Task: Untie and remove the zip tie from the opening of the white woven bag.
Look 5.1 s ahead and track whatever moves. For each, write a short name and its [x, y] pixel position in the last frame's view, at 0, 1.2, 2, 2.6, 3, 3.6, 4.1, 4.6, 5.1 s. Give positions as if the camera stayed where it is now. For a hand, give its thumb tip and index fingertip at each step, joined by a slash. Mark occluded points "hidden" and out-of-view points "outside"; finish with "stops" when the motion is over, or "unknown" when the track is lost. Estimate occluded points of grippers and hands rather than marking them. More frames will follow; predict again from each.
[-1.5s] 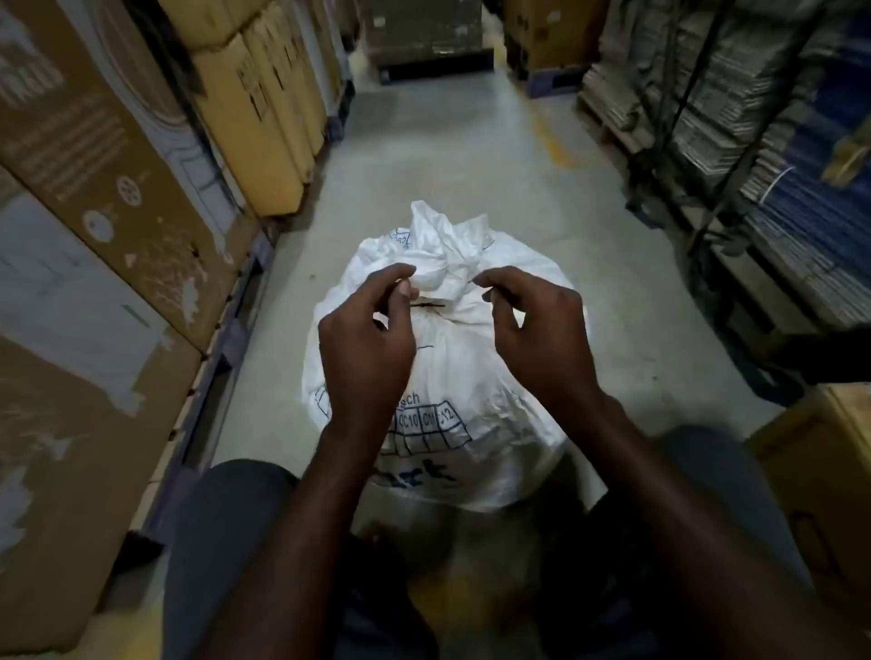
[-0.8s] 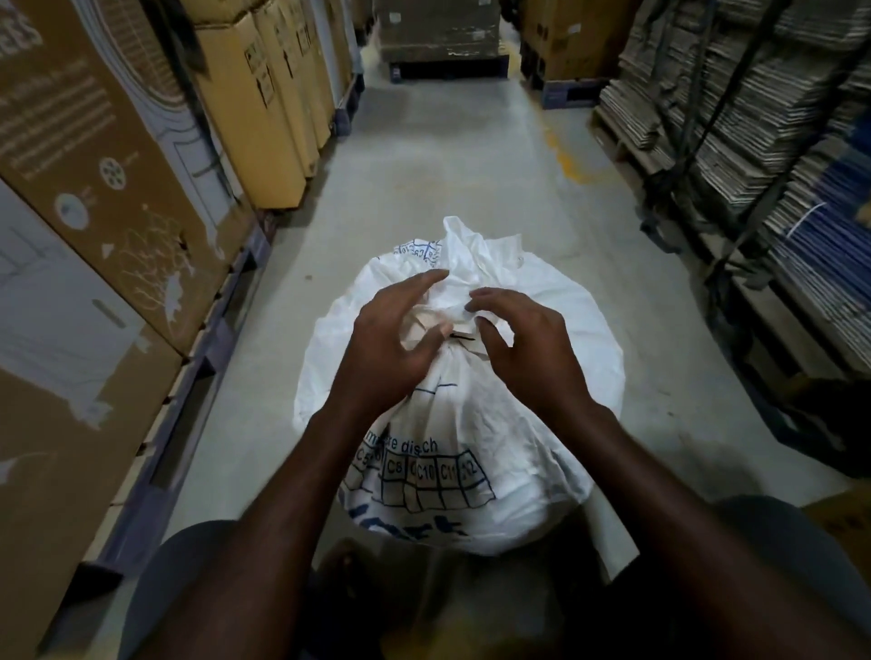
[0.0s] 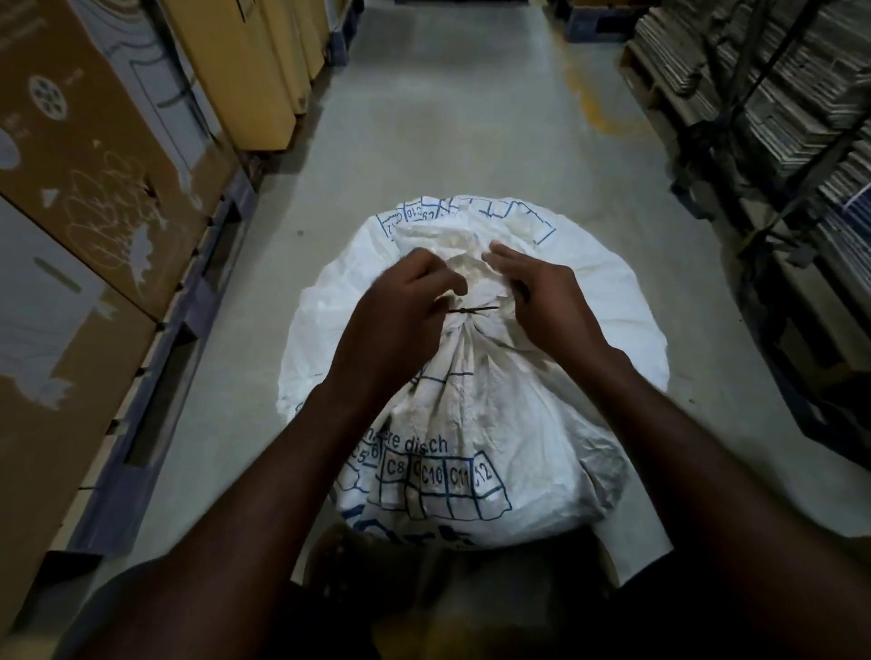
white woven bag: [470, 370] [468, 372] [470, 372] [473, 371] [472, 373] [469, 380] [562, 479] stops
black zip tie: [471, 310] [460, 311] [476, 310] [483, 316] [495, 319] [601, 295] [600, 291] outside outside
left hand: [437, 301]/[458, 289] [433, 303]/[460, 308] [467, 315]/[468, 319] [464, 278]/[455, 293] [491, 322]/[479, 254] [495, 303]/[461, 240] [716, 366]/[771, 328] outside outside
right hand: [515, 281]/[486, 254] [468, 316]/[462, 308] [487, 314]/[484, 316] [494, 315]/[494, 317] [503, 315]/[511, 316] [625, 317]/[636, 313] [838, 374]/[849, 367] outside outside

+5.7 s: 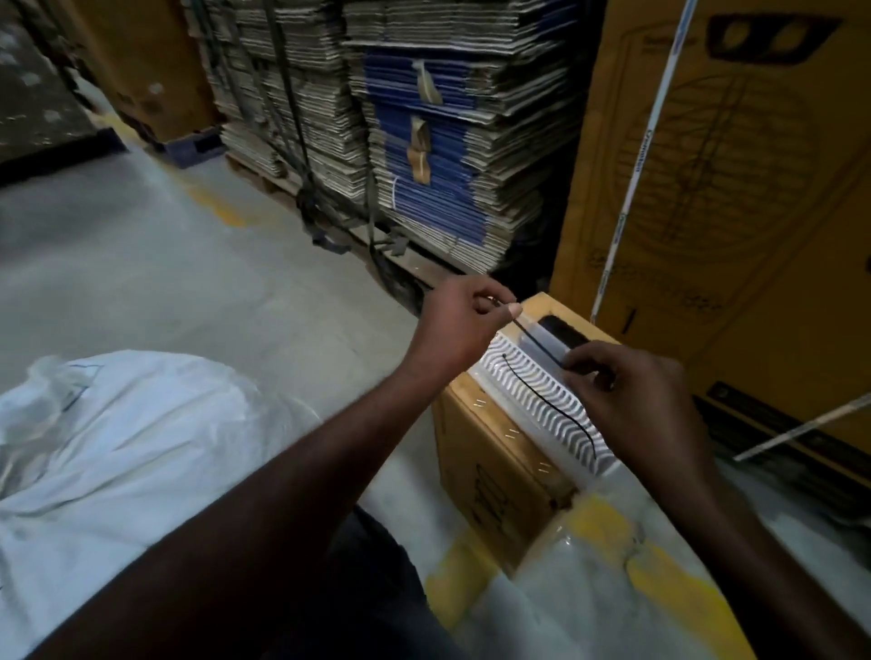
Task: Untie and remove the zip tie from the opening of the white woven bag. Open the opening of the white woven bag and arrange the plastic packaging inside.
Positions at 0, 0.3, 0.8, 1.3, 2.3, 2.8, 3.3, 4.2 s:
white woven bag: [122, 469] [122, 469] [122, 469] [122, 469] [122, 469] outside outside outside
black zip tie: [532, 337] [519, 374] [513, 374] hidden hidden hidden hidden hidden
left hand: [513, 308]/[509, 308] [505, 323]/[511, 327] [486, 333]/[487, 331] [443, 319]/[450, 318] outside outside outside outside
right hand: [565, 376]/[563, 366] [546, 399]/[538, 383] [536, 403]/[527, 391] [464, 350]/[460, 340] outside outside [29, 477]/outside [6, 550]/outside

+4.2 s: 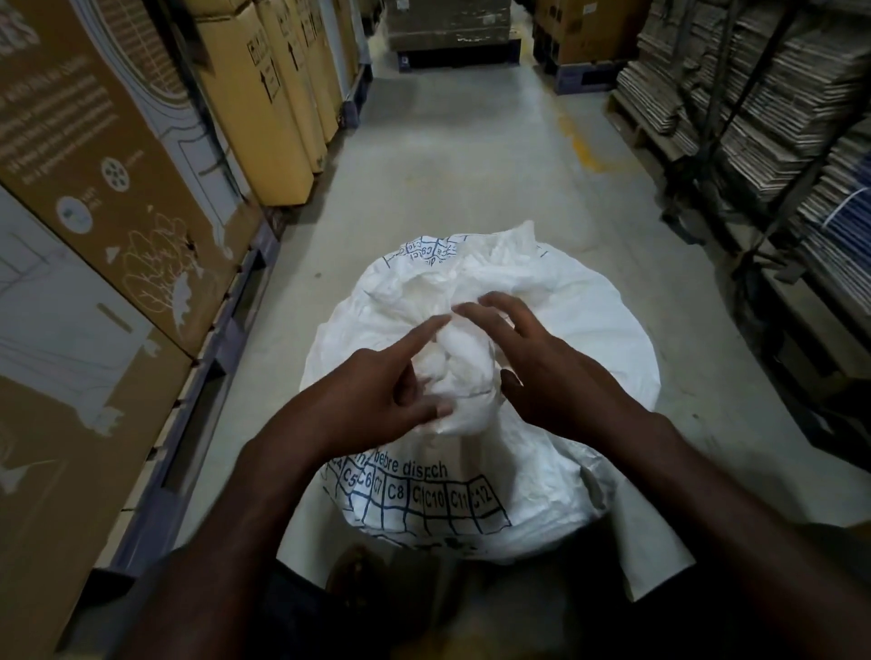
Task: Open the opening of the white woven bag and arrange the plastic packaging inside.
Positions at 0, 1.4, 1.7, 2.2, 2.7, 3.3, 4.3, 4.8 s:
white woven bag: [476, 397] [468, 393] [465, 391] [460, 390] [459, 386] [467, 385] [437, 361] [469, 374]
left hand: [449, 408]/[449, 311] [439, 363]/[415, 349] [413, 376]/[374, 342] [460, 389]/[432, 286] [424, 367]/[364, 289] [475, 416]/[459, 359] [425, 290]/[386, 200] [407, 273]/[375, 237]
right hand: [512, 376]/[459, 307] [502, 378]/[483, 356] [521, 370]/[503, 331] [470, 389]/[454, 329] [491, 410]/[523, 314] [480, 329]/[460, 292] [475, 399]/[470, 355] [581, 461]/[539, 394]

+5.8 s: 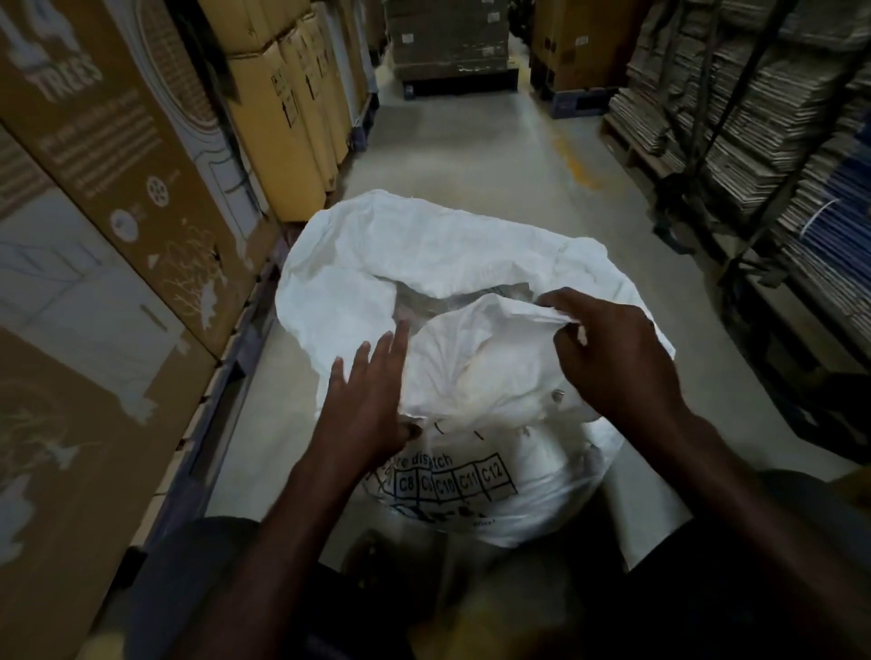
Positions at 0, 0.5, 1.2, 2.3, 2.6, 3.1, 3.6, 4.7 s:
white woven bag: [470, 367] [451, 370] [451, 384] [464, 367] [465, 362] [463, 361] [451, 359] [461, 352]
left hand: [431, 426]/[401, 315] [305, 345]/[327, 322] [438, 418]/[438, 321] [422, 386]/[429, 374] [457, 399]/[470, 348] [496, 402]/[470, 340] [462, 383]/[446, 367] [507, 371]/[495, 320]
right hand: [571, 331]/[540, 298] [521, 393]/[466, 359] [460, 416]/[464, 356] [508, 415]/[489, 362] [508, 386]/[479, 352] [519, 379]/[487, 334] [505, 408]/[483, 339] [560, 339]/[527, 318]

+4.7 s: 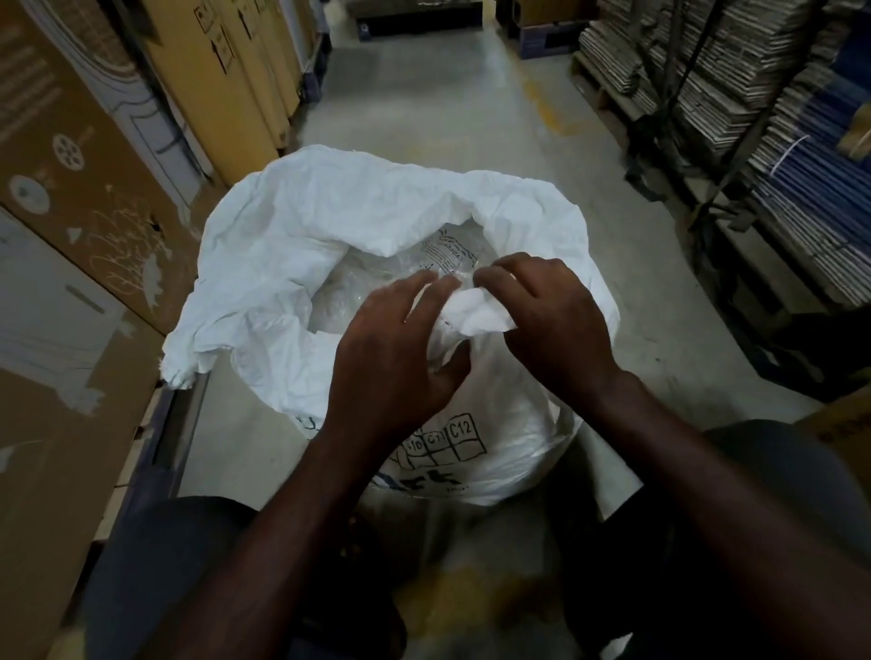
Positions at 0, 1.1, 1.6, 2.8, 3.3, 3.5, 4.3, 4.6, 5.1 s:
white woven bag: [415, 320] [404, 326] [403, 321] [449, 271] [422, 284] [418, 282] [417, 275] stops
left hand: [466, 337]/[451, 282] [429, 375]/[445, 347] [461, 350]/[466, 325] [479, 248]/[500, 233] [356, 345]/[376, 290] [428, 351]/[412, 294] [412, 272]/[402, 228] [387, 259]/[399, 221] [394, 282]/[400, 245]
right hand: [523, 298]/[486, 278] [538, 359]/[479, 293] [539, 294]/[508, 278] [584, 342]/[615, 352] [459, 323]/[445, 306] [472, 285]/[460, 288] [489, 255]/[492, 234] [457, 291]/[449, 224] [474, 282]/[442, 289]

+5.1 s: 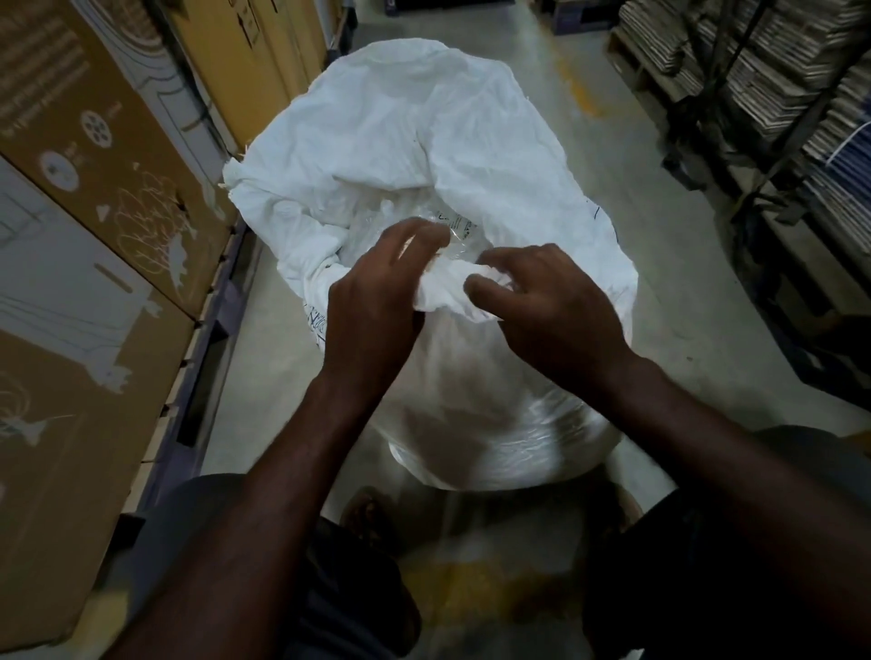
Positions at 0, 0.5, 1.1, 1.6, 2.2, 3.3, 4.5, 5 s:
white woven bag: [446, 269] [443, 275] [443, 271] [447, 270] [444, 270] [495, 295] [500, 297] [491, 297]
left hand: [428, 272]/[436, 233] [435, 360]/[449, 306] [454, 354]/[454, 312] [542, 388]/[497, 322] [500, 357]/[524, 330] [409, 339]/[440, 261] [481, 337]/[461, 255] [415, 323]/[431, 287]
right hand: [514, 275]/[481, 282] [483, 373]/[477, 271] [483, 337]/[464, 305] [585, 301]/[577, 281] [581, 344]/[548, 286] [517, 323]/[523, 274] [541, 295]/[497, 251] [512, 330]/[489, 296]

